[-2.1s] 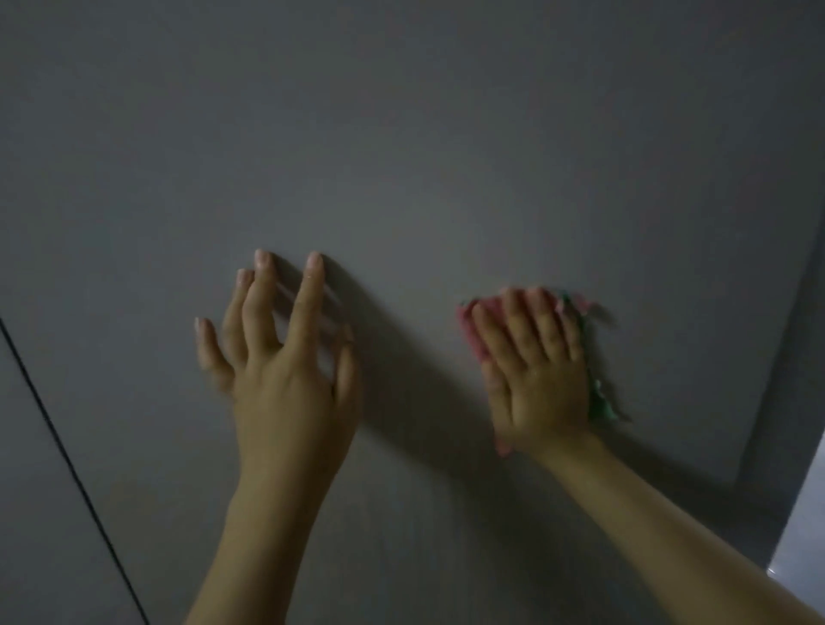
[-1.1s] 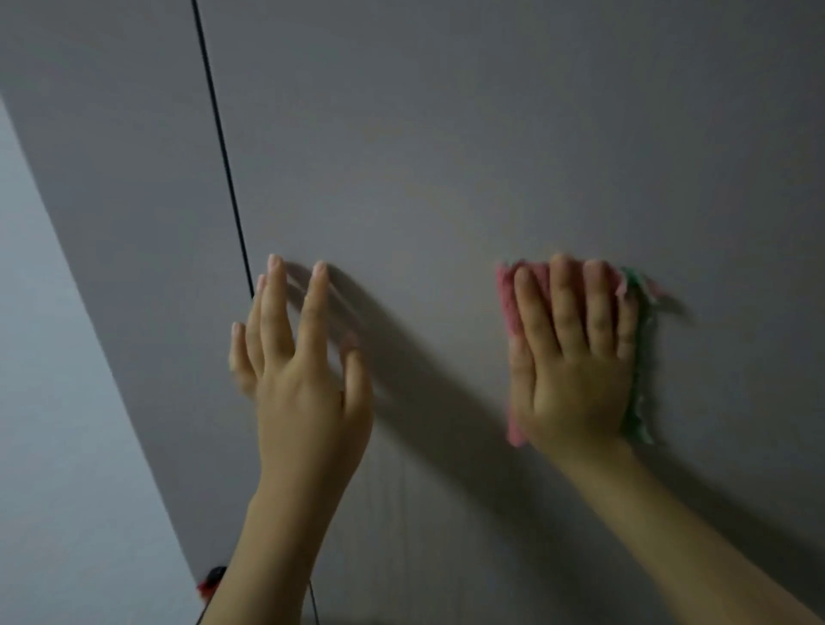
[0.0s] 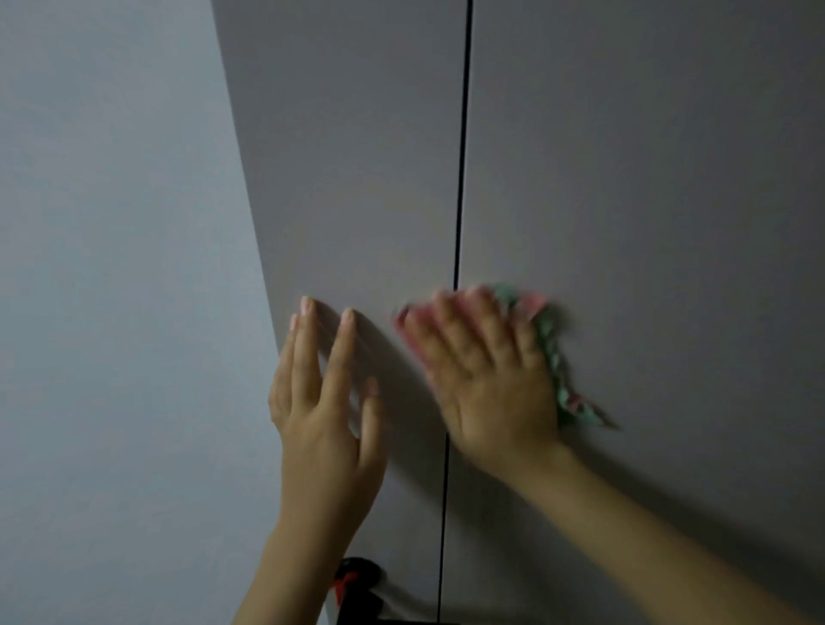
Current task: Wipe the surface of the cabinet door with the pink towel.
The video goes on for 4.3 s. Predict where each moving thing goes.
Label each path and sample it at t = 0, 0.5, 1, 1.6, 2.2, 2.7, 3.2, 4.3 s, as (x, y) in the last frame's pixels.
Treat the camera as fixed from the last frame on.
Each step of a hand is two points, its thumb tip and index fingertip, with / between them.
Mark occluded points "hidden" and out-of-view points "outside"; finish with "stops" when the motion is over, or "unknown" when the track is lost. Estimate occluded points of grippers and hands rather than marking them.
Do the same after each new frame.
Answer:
pink and green towel: (487, 361) (410, 393) (401, 448) (441, 507) (465, 522) (467, 546) (472, 527) (528, 497)
left hand: (370, 377)/(348, 309) (325, 404)/(287, 343) (318, 435)/(286, 372) (320, 456)/(284, 398) (332, 488)/(294, 435) (332, 487)/(297, 436) (340, 481)/(293, 439) (392, 470)/(290, 445)
right hand: (435, 360)/(422, 302) (367, 389)/(350, 341) (360, 443)/(333, 403) (421, 498)/(377, 470) (442, 513)/(388, 489) (442, 538)/(397, 517) (449, 520)/(401, 500) (494, 471)/(505, 422)

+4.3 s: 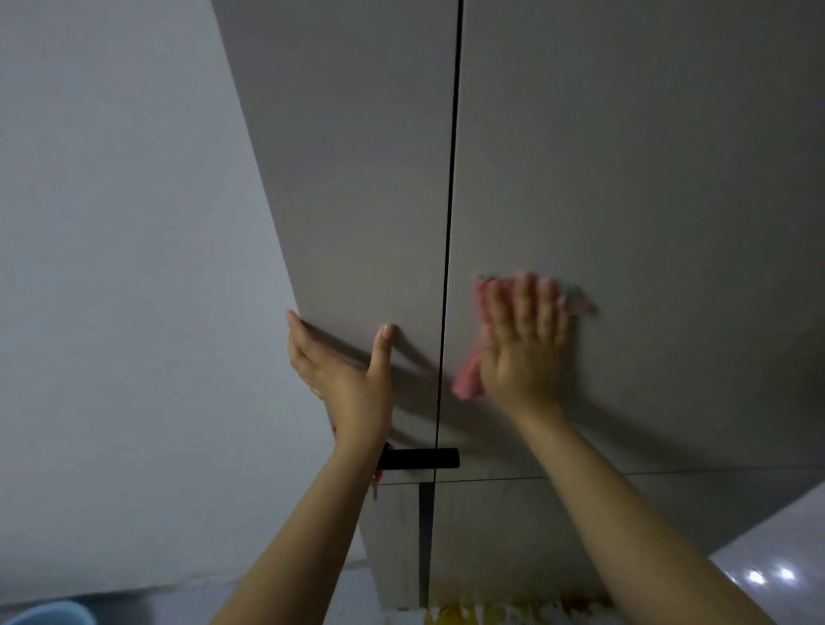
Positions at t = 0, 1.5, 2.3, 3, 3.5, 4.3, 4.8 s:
pink and green towel: (518, 335) (758, 177) (822, 261) outside outside outside outside
left hand: (391, 324)/(289, 308) (510, 276)/(420, 258) (635, 250)/(586, 202) (760, 247)/(745, 181) outside (824, 266)/outside (815, 277)/outside
right hand: (487, 318)/(498, 270) (712, 149)/(747, 85) (744, 250)/(775, 196) (807, 239)/outside outside outside outside

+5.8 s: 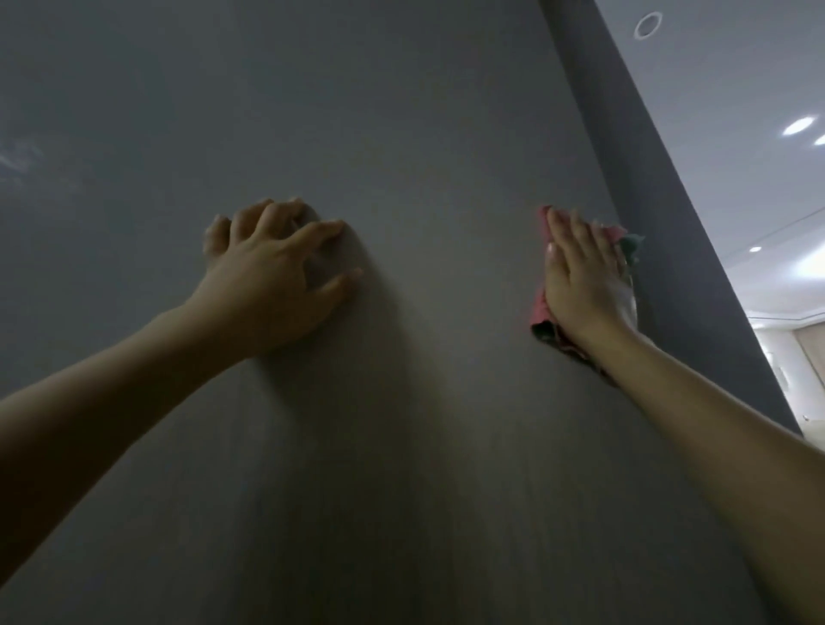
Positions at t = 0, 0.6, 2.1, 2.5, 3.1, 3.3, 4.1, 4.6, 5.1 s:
pink and green towel: (583, 286) (591, 365) (305, 363) (263, 359) (143, 412) (56, 426) outside outside outside
left hand: (362, 271)/(344, 216) (372, 286)/(344, 219) (141, 317)/(166, 255) (115, 320)/(150, 258) outside outside outside outside outside
right hand: (550, 244)/(556, 208) (552, 333)/(535, 279) (232, 347)/(225, 283) (176, 340)/(175, 275) (32, 399)/(34, 329) outside outside outside outside

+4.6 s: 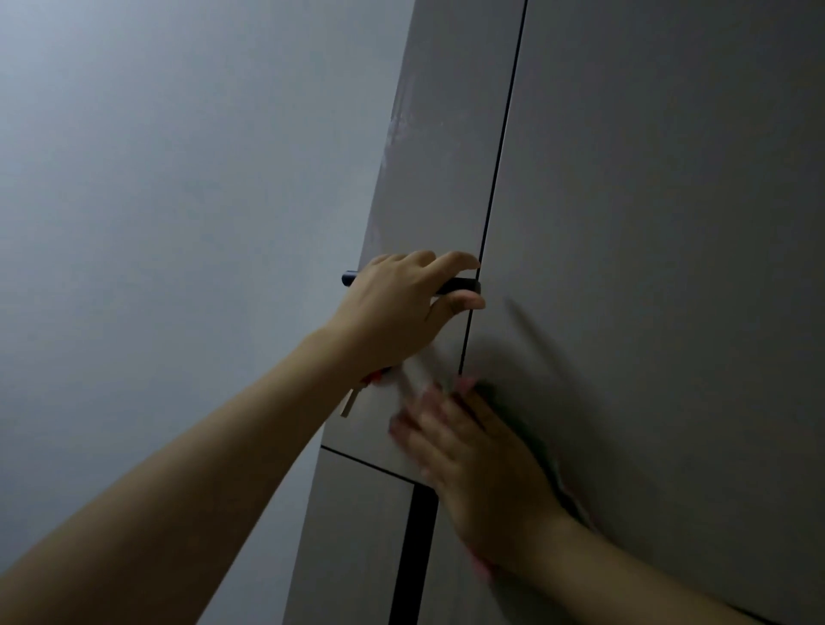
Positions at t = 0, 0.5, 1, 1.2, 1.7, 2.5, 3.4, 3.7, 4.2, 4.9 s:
pink and green towel: (483, 470) (483, 502) (648, 329) (597, 416) (621, 432) (764, 350) outside outside outside outside
left hand: (484, 291)/(475, 255) (485, 296)/(471, 260) (486, 296)/(469, 262) (494, 293)/(470, 262) (497, 295)/(470, 267) (582, 289)/(576, 252) (798, 305)/(795, 236) outside outside outside
right hand: (431, 460)/(412, 413) (433, 500)/(411, 454) (581, 309)/(567, 253) (534, 396)/(500, 347) (557, 425)/(515, 377) (681, 322)/(663, 261) outside outside outside outside

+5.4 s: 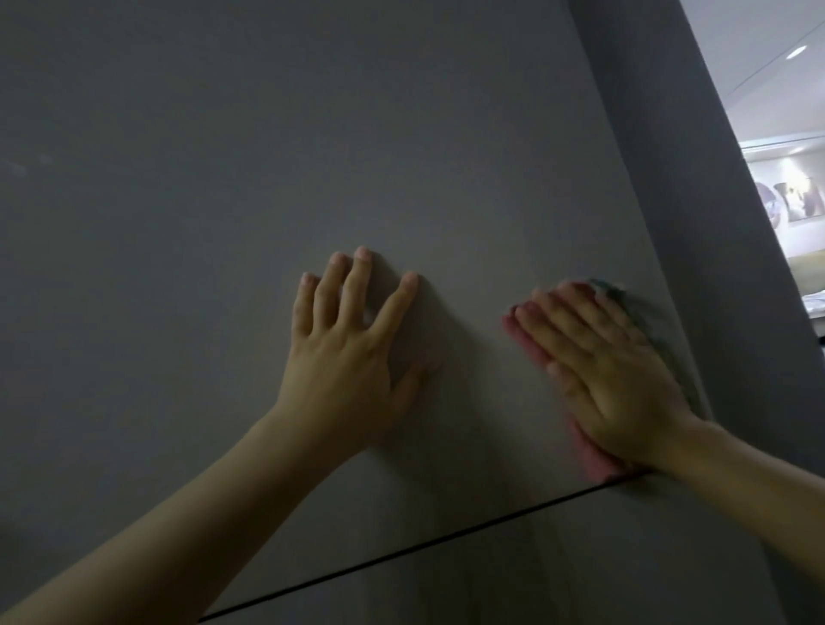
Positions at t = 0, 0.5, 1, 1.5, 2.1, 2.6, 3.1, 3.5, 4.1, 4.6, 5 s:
pink and green towel: (596, 374) (625, 456) (645, 442) (559, 429) (313, 530) (299, 527) (141, 471) (158, 482) (87, 609) outside outside
left hand: (430, 360)/(400, 276) (425, 356)/(403, 269) (320, 470)/(307, 378) (314, 469)/(303, 380) (208, 474)/(203, 392) (340, 535)/(267, 470) (189, 426)/(163, 356) (223, 456)/(224, 382) (158, 559)/(141, 479) outside/(50, 585) outside
right hand: (546, 353)/(524, 301) (574, 426)/(561, 363) (607, 407)/(616, 350) (518, 394)/(539, 339) (242, 528)/(234, 454) (377, 455)/(347, 401) (380, 446)/(365, 388) (332, 472)/(313, 413) (116, 441)/(98, 391) (52, 532)/(33, 473) (55, 552)/(32, 478)

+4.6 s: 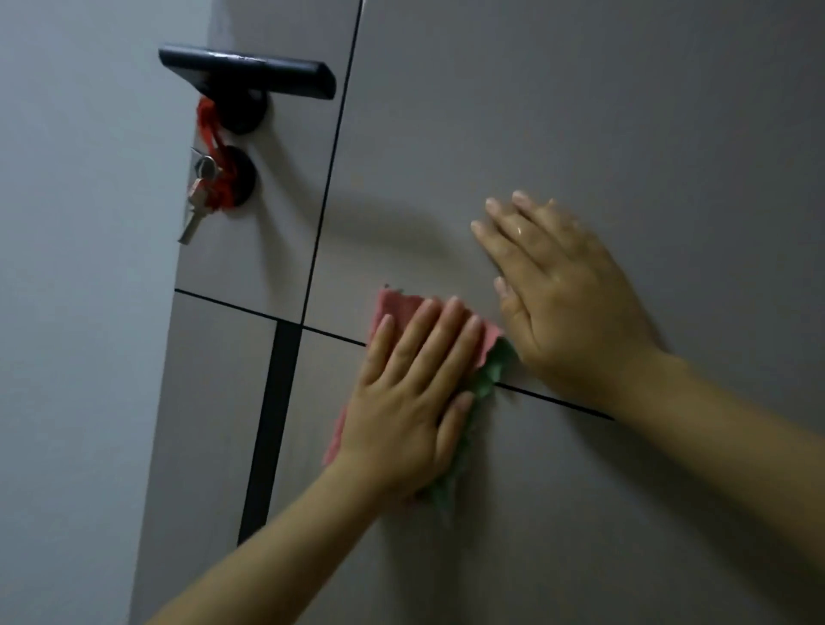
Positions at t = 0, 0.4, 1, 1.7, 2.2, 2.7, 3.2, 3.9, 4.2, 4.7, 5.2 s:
pink and green towel: (415, 393) (359, 393) (198, 381) (380, 495) (498, 490) (644, 424) (821, 518) outside outside outside outside
left hand: (469, 384)/(471, 313) (400, 375)/(390, 309) (215, 340)/(190, 291) (430, 508)/(442, 442) (555, 498)/(580, 433) (707, 432)/(729, 355) outside outside outside outside outside
right hand: (499, 273)/(486, 217) (485, 290)/(483, 221) (354, 310)/(347, 260) (520, 361)/(503, 314) (767, 483)/(752, 411) outside outside outside outside outside outside

